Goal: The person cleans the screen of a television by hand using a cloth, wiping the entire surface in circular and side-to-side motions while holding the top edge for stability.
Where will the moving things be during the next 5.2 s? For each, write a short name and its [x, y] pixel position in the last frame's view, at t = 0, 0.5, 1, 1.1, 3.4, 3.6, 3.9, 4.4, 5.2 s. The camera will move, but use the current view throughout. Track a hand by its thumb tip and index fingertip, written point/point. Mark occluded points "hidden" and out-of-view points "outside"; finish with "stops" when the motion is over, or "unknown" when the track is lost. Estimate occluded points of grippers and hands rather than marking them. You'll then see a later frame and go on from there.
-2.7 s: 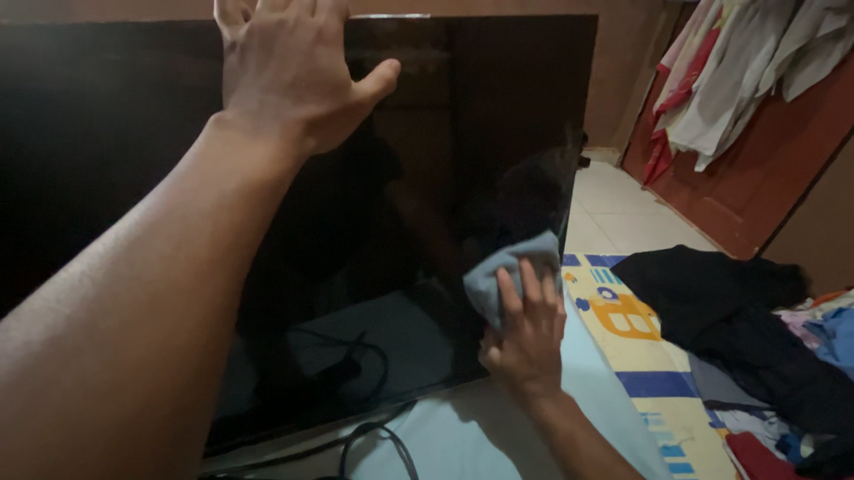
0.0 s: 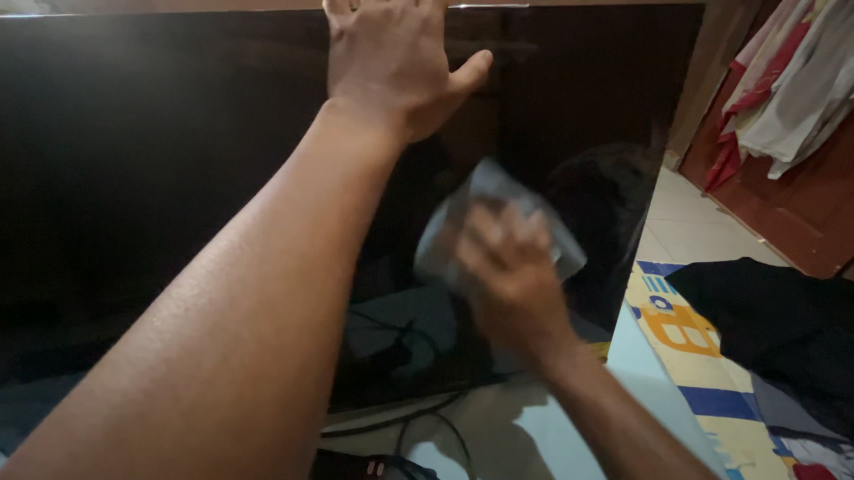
grey-blue cleaning cloth: [496, 232] [455, 350] [447, 333] [447, 353] [563, 223] [571, 236] [549, 321] [570, 302] [564, 294]
left hand: [482, 58]/outside [477, 67]/[425, 11] [477, 62]/[426, 4] [478, 63]/[425, 12] unknown
right hand: [470, 278]/[449, 248] [443, 376]/[418, 376] [437, 353]/[424, 350] [440, 382]/[420, 384] [541, 268]/[544, 229] [552, 289]/[559, 240] [536, 367]/[523, 329] [540, 346]/[577, 289] [563, 288]/[621, 277]

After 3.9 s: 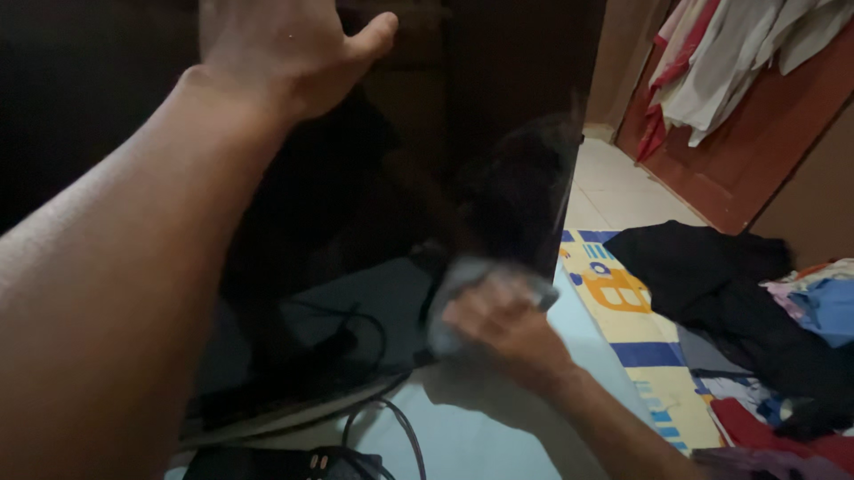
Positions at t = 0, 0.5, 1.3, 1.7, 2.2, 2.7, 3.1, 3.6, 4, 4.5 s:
grey-blue cleaning cloth: [486, 300] [506, 279] [501, 272] [504, 278] [499, 281] [479, 323] [441, 322] [502, 301] [455, 278] [456, 303]
right hand: [474, 346]/[460, 309] [478, 324]/[512, 267] [500, 266]/[555, 254] [507, 269]/[556, 267] [505, 272]/[551, 260] [496, 302]/[540, 301] [434, 327]/[480, 317] [505, 290]/[549, 300] [445, 285]/[498, 249] [436, 328]/[423, 293]

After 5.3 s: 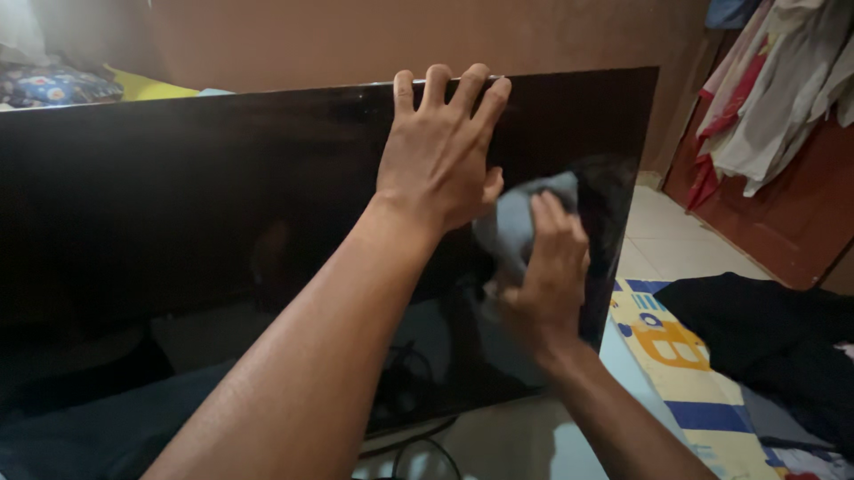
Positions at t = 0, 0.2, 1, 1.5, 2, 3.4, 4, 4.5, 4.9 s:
grey-blue cleaning cloth: [524, 227] [515, 280] [536, 282] [578, 188] [614, 148] [617, 221] [607, 256] [543, 164] [454, 195]
left hand: [493, 176]/[499, 75] [496, 172]/[505, 75] [546, 140]/[549, 73] [530, 127]/[548, 63] [537, 133]/[556, 73] [539, 116]/[564, 58] [544, 103]/[562, 47] [448, 166]/[449, 62] [283, 163]/[249, 90]
right hand: [502, 276]/[529, 216] [499, 317]/[517, 257] [516, 312]/[546, 248] [565, 206]/[623, 148] [628, 128]/[623, 114] [628, 215]/[619, 207] [606, 251]/[629, 230] [514, 204]/[556, 136] [427, 223]/[444, 161]

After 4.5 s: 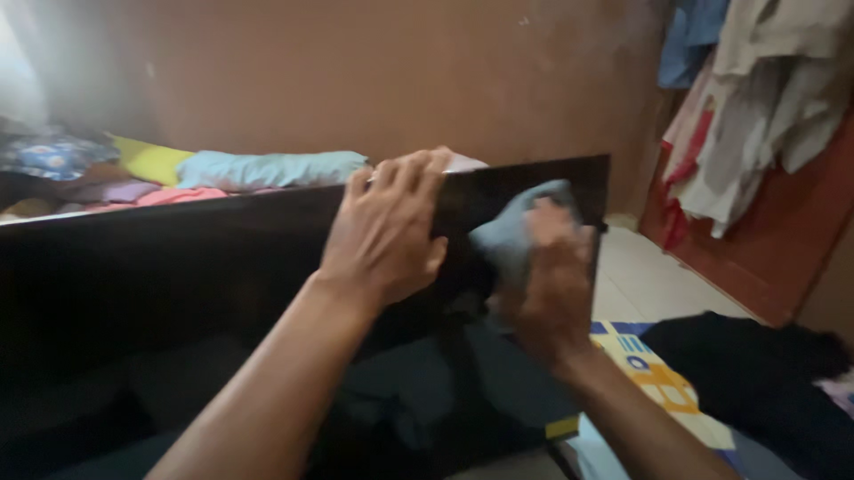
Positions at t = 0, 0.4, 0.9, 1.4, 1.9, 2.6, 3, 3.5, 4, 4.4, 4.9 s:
grey-blue cleaning cloth: [527, 233] [448, 264] [410, 290] [426, 282] [469, 267] [455, 298] [442, 343] [404, 415] [370, 419] [379, 273] [368, 275]
left hand: [441, 241]/[438, 153] [289, 246]/[259, 184] [299, 249]/[257, 178] [302, 246]/[260, 179] [302, 237]/[259, 173] [304, 241]/[263, 176] [303, 242]/[262, 175] [299, 242]/[257, 175] [296, 247]/[255, 182] [305, 244]/[263, 178] [301, 243]/[268, 176]
right hand: [503, 269]/[536, 209] [423, 289]/[437, 236] [389, 330]/[373, 284] [404, 314]/[404, 272] [445, 302]/[461, 253] [433, 331]/[432, 292] [419, 371]/[409, 340] [385, 438]/[349, 427] [348, 433]/[311, 417] [351, 306]/[366, 256] [339, 319]/[327, 270]

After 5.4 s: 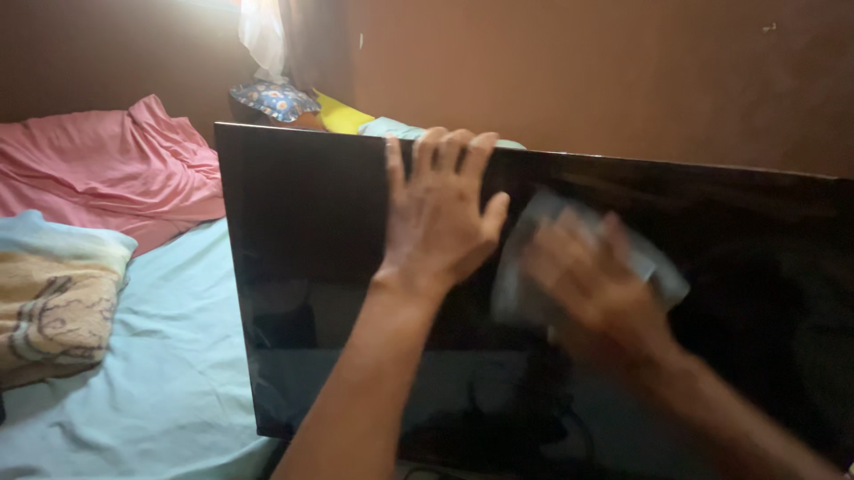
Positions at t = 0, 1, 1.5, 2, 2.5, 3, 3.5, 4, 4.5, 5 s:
grey-blue cleaning cloth: [580, 267] [495, 343] [476, 228] [452, 234] [463, 243] [377, 187] [422, 220] [424, 267] [462, 290] [405, 272]
left hand: [503, 201]/[487, 133] [471, 191]/[462, 130] [432, 264]/[436, 255] [518, 317]/[491, 235] [504, 282]/[476, 229] [425, 232]/[402, 182] [456, 262]/[444, 205] [445, 295]/[440, 248] [476, 316]/[481, 259] [430, 306]/[412, 248]
right hand: [549, 312]/[527, 265] [465, 361]/[434, 325] [448, 281]/[445, 196] [458, 215]/[443, 173] [492, 160]/[500, 156] [495, 161]/[507, 160] [505, 156]/[511, 163] [512, 151]/[518, 174] [497, 140]/[516, 176] [470, 149]/[498, 171]

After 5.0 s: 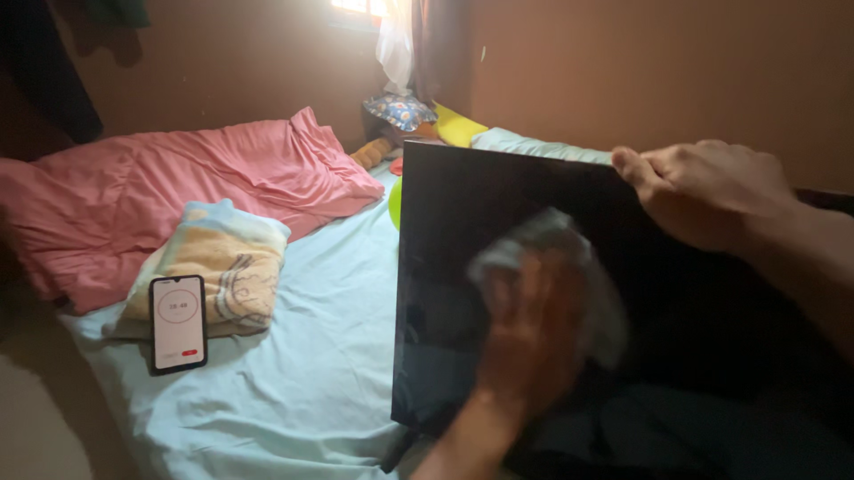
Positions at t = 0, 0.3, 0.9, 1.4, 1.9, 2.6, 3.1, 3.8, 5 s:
grey-blue cleaning cloth: [550, 283] [512, 220] [480, 226] [445, 305] [444, 298] [452, 285] [453, 283] [460, 314] [567, 320]
left hand: [573, 320]/[561, 261] [544, 259]/[518, 204] [510, 275]/[493, 224] [469, 343]/[451, 289] [471, 331]/[451, 276] [477, 322]/[465, 264] [479, 312]/[463, 266] [485, 344]/[470, 291] [595, 366]/[597, 323]
right hand: [632, 165]/[654, 188] [622, 164]/[661, 212] [615, 169]/[644, 196] [629, 165]/[660, 193] [635, 167]/[667, 194] [636, 150]/[661, 186] [626, 157]/[651, 183] [625, 155]/[652, 188] [655, 168]/[678, 191]

